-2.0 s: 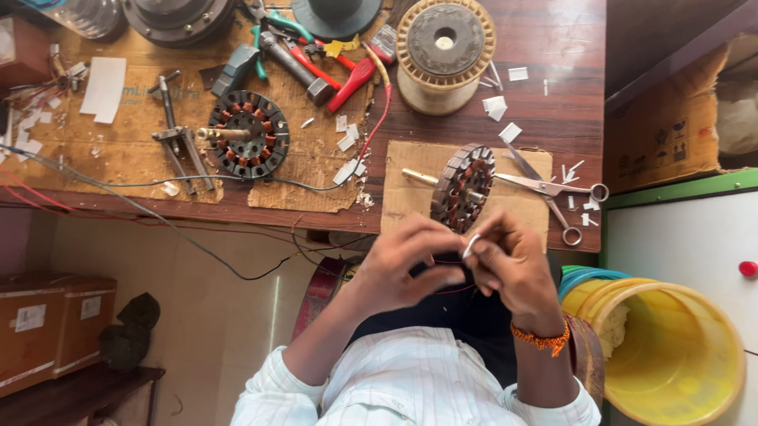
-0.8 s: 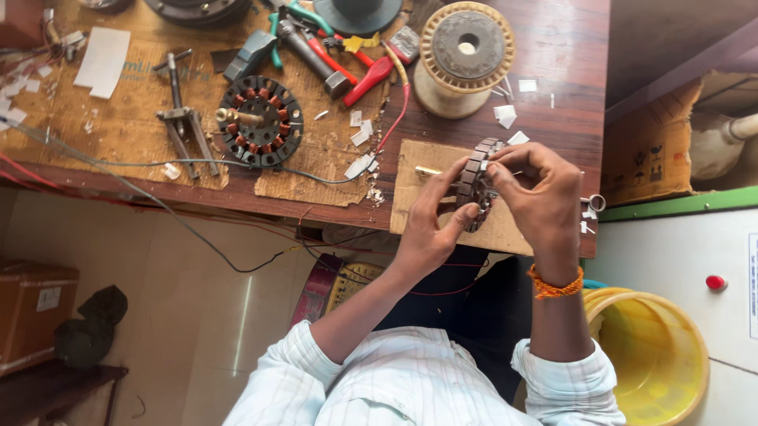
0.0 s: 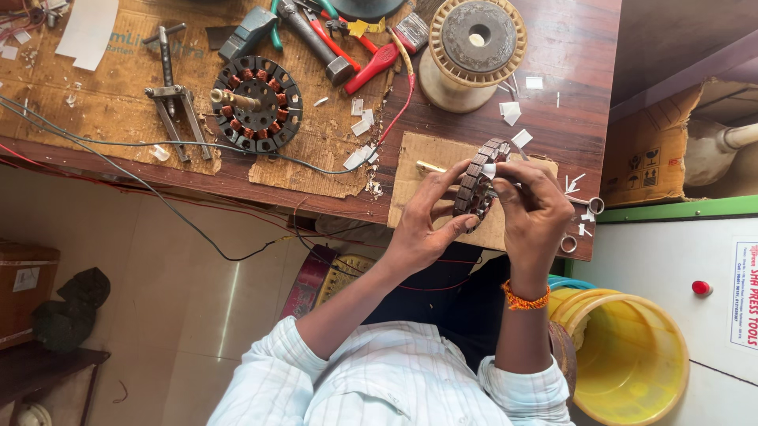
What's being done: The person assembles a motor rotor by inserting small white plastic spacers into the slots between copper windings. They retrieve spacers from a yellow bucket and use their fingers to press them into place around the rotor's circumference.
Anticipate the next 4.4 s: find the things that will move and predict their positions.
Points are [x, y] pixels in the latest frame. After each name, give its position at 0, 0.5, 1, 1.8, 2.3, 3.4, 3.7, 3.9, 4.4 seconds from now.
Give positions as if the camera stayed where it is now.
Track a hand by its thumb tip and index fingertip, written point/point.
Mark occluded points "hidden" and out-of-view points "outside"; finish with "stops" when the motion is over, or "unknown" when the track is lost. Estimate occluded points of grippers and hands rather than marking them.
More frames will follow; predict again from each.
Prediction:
small white plastic spacer: [534, 83] [534, 83] [534, 83] [600, 111] hidden [468, 226] [454, 251] [447, 252] [488, 206]
left hand: [479, 223]/[468, 161] [479, 228]/[467, 162] [475, 229]/[466, 168] [474, 183]/[466, 160] [473, 172]/[456, 169] [459, 239]/[465, 213] [465, 273]/[451, 257] [456, 260]/[432, 256] [442, 213]/[443, 202]
right hand: [494, 177]/[501, 164] [481, 177]/[492, 169] [482, 184]/[489, 175] [591, 119]/[601, 102] [607, 111]/[614, 114] [478, 222]/[476, 220] [457, 247]/[459, 239] [454, 263]/[456, 250] [489, 211]/[495, 211]

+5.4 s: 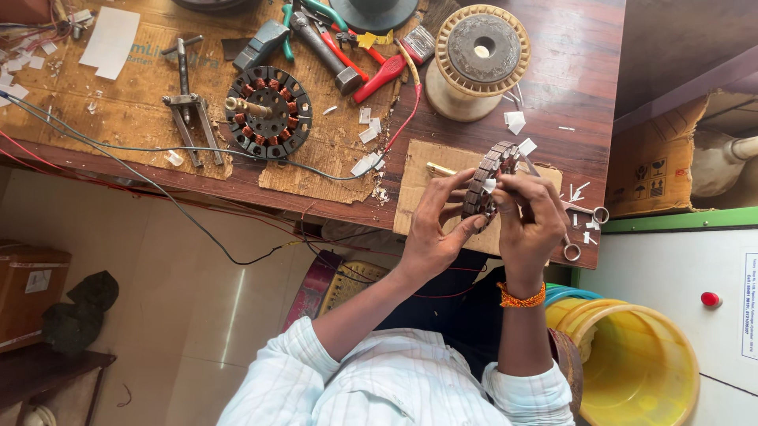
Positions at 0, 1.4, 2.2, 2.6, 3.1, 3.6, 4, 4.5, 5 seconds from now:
small white plastic spacer: hidden hidden [513, 146] [567, 131] [492, 263] [460, 289] [474, 254] [485, 190] [495, 182]
left hand: [484, 221]/[472, 170] [426, 211]/[427, 193] [404, 207]/[407, 204] [412, 215]/[417, 212] [485, 299]/[497, 271] [464, 296]/[440, 284] [464, 259]/[464, 252] [475, 215]/[471, 176] [487, 207]/[484, 161]
right hand: [494, 190]/[506, 176] [508, 147]/[504, 127] [520, 152]/[527, 144] [579, 120]/[579, 107] [493, 269]/[490, 256] [454, 300]/[462, 275] [481, 258]/[488, 256] [489, 191]/[498, 190] [492, 179]/[502, 179]

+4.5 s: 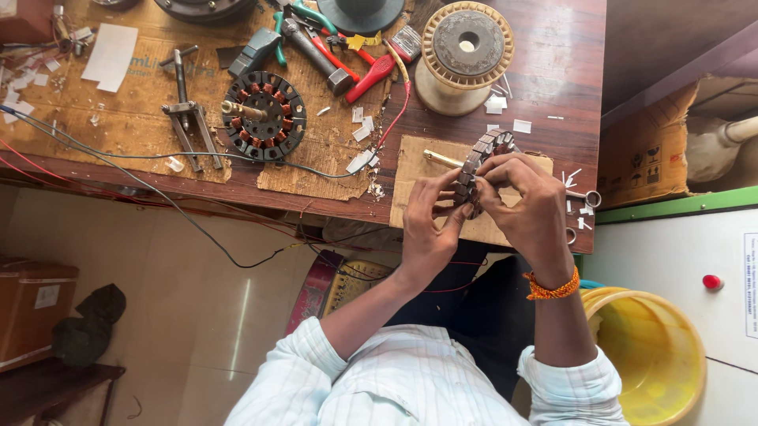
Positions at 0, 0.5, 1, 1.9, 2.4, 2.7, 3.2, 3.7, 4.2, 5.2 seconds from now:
small white plastic spacer: [476, 180] [486, 171] [492, 172] hidden hidden hidden hidden hidden hidden hidden
small white plastic spacer: [522, 125] [522, 125] [522, 125] [529, 127] [593, 131] [629, 153] [510, 248] [466, 266] [455, 254] [481, 178]
left hand: [469, 205]/[462, 167] [480, 196]/[474, 152] [484, 203]/[475, 156] [469, 206]/[459, 167] [463, 206]/[449, 167] [457, 205]/[446, 167] [483, 274]/[491, 241] [469, 289]/[462, 267] [461, 257]/[439, 259] [477, 201]/[473, 160]
right hand: [480, 180]/[489, 179] [483, 169]/[493, 168] [497, 175]/[508, 170] [539, 136]/[534, 128] [592, 137]/[597, 134] [634, 156]/[636, 149] [526, 246]/[518, 235] [469, 262]/[472, 257] [456, 263]/[462, 253] [481, 183]/[488, 181]

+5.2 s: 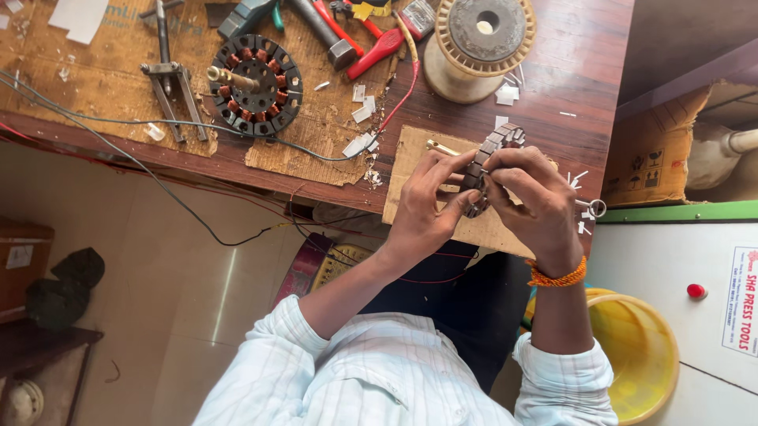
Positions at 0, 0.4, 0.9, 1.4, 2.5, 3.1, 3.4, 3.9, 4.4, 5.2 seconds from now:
yellow plastic bucket: [618, 357] [618, 357] [618, 357] [618, 357] [604, 356] [686, 388] [683, 376] [624, 364] [613, 357] [613, 357]
left hand: [477, 195]/[478, 152] [476, 197]/[480, 150] [480, 198]/[479, 149] [475, 204]/[474, 152] [548, 314]/[585, 323] [606, 338]/[639, 331] [609, 332]/[646, 321] [556, 336]/[594, 316] [457, 331]/[472, 314] [455, 260]/[461, 252]
right hand: [484, 177]/[491, 176] [479, 174]/[490, 167] [495, 168]/[502, 160] [468, 170]/[478, 163] outside [600, 413]/[592, 411] [661, 423]/[646, 415] outside [602, 180]/[604, 171] [506, 96]/[506, 84]

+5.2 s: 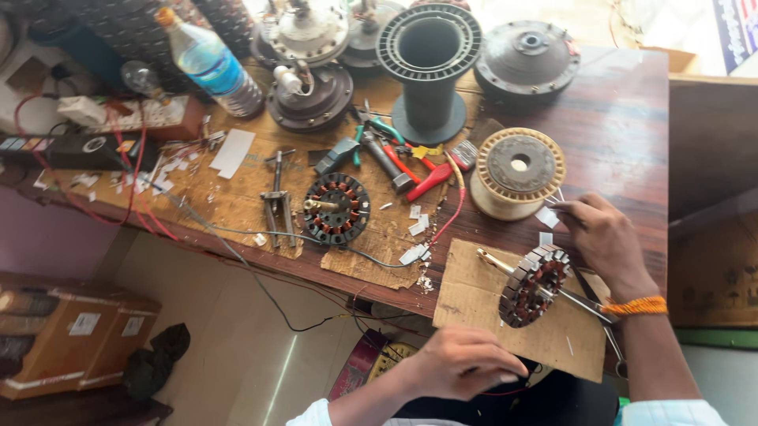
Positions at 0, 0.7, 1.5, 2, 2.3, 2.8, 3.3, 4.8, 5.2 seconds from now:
slotted motor rotor with copper windings and shaft: [533, 286] [533, 286] [533, 286] [538, 285] [541, 286] [537, 288] [542, 285] [550, 285] [559, 284]
small white plastic spacer: hidden hidden [559, 366] [532, 281] [538, 282] [529, 288] hidden hidden hidden
left hand: [513, 379]/[519, 371] [533, 421]/[535, 398] [529, 380]/[529, 357] [529, 310]/[522, 263] [534, 312]/[525, 265] [524, 312]/[519, 268] [527, 321]/[517, 287] [530, 320]/[519, 302] [550, 327]/[534, 301]
right hand: [559, 216]/[557, 206] [538, 387]/[541, 377] [563, 371]/[576, 377] [534, 278]/[541, 281] [545, 285]/[554, 275] [531, 288]/[540, 284] [542, 290]/[552, 285] [573, 291]/[575, 289] [588, 291]/[589, 287]

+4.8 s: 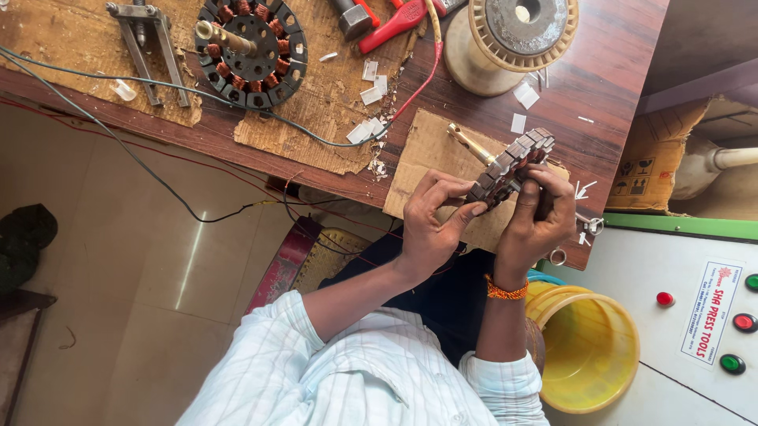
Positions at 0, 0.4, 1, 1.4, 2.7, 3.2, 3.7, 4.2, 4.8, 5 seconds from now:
slotted motor rotor with copper windings and shaft: [512, 169] [520, 168] [497, 183] [495, 178] [508, 174] [508, 174] [508, 174] [509, 175] [506, 173] [502, 176]
small white plastic spacer: [526, 95] [526, 95] [527, 95] [527, 93] [482, 252] [465, 249] [480, 249] [497, 202] [497, 187] [480, 186]
left hand: [482, 205]/[475, 186] [503, 213]/[491, 186] [473, 233]/[464, 189] [470, 225]/[460, 182] [471, 276]/[482, 259] [459, 253]/[442, 245] [472, 260]/[461, 251] [472, 216]/[463, 171] [474, 206]/[477, 160] [481, 195]/[471, 165]
right hand: [532, 177]/[533, 174] [546, 176]/[546, 173] [537, 108]/[547, 91] [537, 104]/[540, 92] [479, 246]/[484, 242] [459, 259]/[468, 246] [473, 258]/[478, 251] [499, 204]/[501, 204] [502, 198]/[515, 179] [537, 132]/[538, 118]

